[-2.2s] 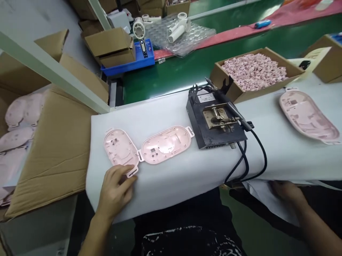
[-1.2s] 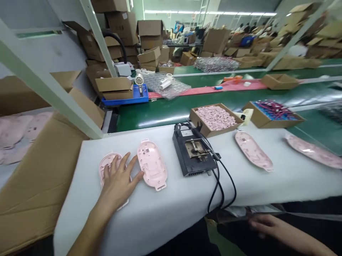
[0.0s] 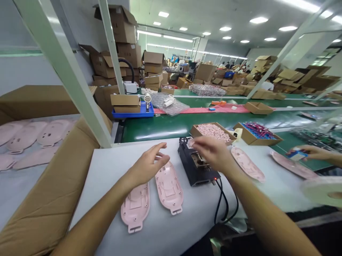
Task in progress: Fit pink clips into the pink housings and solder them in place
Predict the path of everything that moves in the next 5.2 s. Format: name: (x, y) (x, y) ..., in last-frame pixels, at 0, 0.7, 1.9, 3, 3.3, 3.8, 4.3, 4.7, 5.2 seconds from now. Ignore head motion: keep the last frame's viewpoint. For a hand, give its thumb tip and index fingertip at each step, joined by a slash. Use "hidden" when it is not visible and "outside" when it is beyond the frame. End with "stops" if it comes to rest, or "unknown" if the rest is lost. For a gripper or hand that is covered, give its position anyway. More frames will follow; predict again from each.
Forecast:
bunch of small pink clips: (191, 143) (158, 162) (162, 164) (163, 167) (163, 166) (165, 165) (162, 165) (164, 165) (166, 165)
left hand: (167, 156)/(167, 147) (162, 163)/(164, 161) (160, 161)/(157, 161) (166, 171)/(159, 175) (166, 170)/(165, 170) (167, 168)/(167, 171) (168, 168)/(167, 162) (167, 168)/(167, 163) (168, 166)/(170, 168)
right hand: (192, 145)/(189, 143) (164, 167)/(161, 163) (168, 164)/(166, 161) (168, 167)/(164, 161) (168, 168)/(169, 160) (168, 168)/(169, 161) stops

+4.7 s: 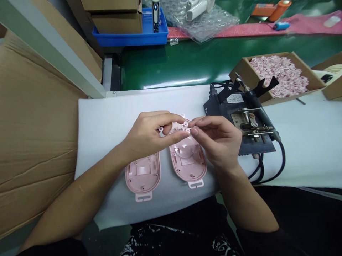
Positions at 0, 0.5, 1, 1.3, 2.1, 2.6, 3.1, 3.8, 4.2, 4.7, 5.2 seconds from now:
bunch of small pink clips: (183, 128) (186, 129) (184, 130) (186, 130) (180, 130) (179, 131) (179, 130) (179, 125) (180, 125) (183, 122) (160, 113)
left hand: (188, 134)/(187, 126) (192, 134)/(193, 134) (189, 139)/(192, 126) (193, 143)/(192, 127) (188, 139)/(175, 142) (185, 140)/(178, 140) (182, 134)/(166, 144) (181, 131)/(179, 129) (181, 129)/(184, 124) unknown
right hand: (191, 131)/(198, 125) (192, 132)/(200, 126) (190, 133)/(195, 126) (189, 134)/(200, 130) (188, 137)/(191, 134) (188, 137)/(193, 134) (189, 132)/(192, 132) (189, 129)/(190, 131) (187, 129)/(192, 130) (184, 129)/(191, 131) (181, 131)/(183, 126)

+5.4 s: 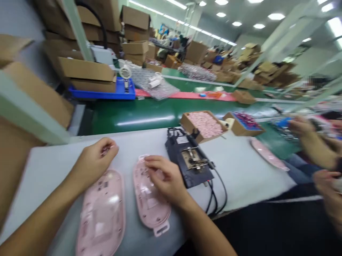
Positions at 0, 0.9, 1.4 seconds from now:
bunch of small pink clips: (107, 149) (105, 161) (105, 161)
left hand: (118, 149)/(116, 153) (141, 179)/(141, 175) (142, 180)/(139, 183)
right hand: (149, 173)/(143, 168) (145, 177)/(140, 178) (142, 173)/(139, 176)

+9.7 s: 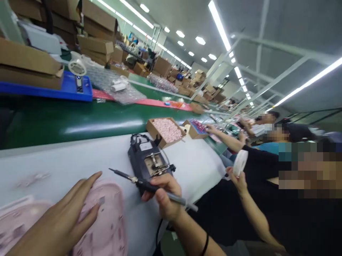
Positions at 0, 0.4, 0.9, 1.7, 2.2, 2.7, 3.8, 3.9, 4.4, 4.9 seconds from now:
pink plastic housing: (102, 224) (102, 224) (102, 224) (102, 224) (102, 224) (102, 224) (102, 224) (102, 224) (102, 224) (96, 242)
soldering iron: (152, 188) (171, 199) (170, 202) (168, 201) (156, 208) (153, 197) (167, 202) (166, 201) (167, 201) (176, 194)
left hand: (98, 200)/(101, 173) (101, 214)/(112, 179) (101, 215)/(111, 179) (102, 214)/(111, 180) (94, 218)/(106, 182) (90, 219)/(102, 180) (102, 216)/(111, 180) (102, 215)/(111, 180) (102, 217)/(111, 180) (87, 212)/(99, 173)
right hand: (157, 193)/(154, 183) (154, 199)/(151, 207) (147, 202)/(146, 211) (144, 203)/(143, 213) (140, 203)/(140, 215) (143, 204)/(142, 192) (141, 205)/(144, 212) (141, 204)/(144, 212) (141, 205)/(144, 214) (176, 192)/(171, 195)

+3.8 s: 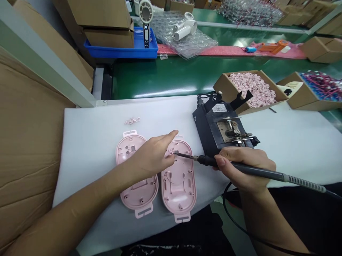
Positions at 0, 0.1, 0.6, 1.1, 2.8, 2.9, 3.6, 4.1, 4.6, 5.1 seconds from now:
pink plastic housing: (137, 176) (137, 176) (137, 176) (137, 176) (137, 176) (137, 176) (137, 176) (137, 178) (134, 176) (157, 173)
pink plastic housing: (178, 178) (178, 178) (178, 178) (174, 169) (283, 141) (283, 141) (283, 141) (283, 141) hidden hidden
soldering iron: (231, 165) (231, 165) (232, 164) (248, 162) hidden (245, 131) (245, 131) (245, 131) (245, 131) (264, 123)
left hand: (173, 154)/(177, 130) (173, 153)/(177, 129) (174, 154)/(178, 130) (165, 146)/(170, 120) (124, 126)/(127, 128) (119, 125)/(122, 127) (118, 157)/(128, 135) (120, 157)/(128, 142) (136, 152)/(137, 143) (165, 149)/(165, 140)
right hand: (214, 157)/(219, 164) (214, 157)/(218, 164) (214, 157)/(218, 166) (282, 159)/(266, 161) unknown

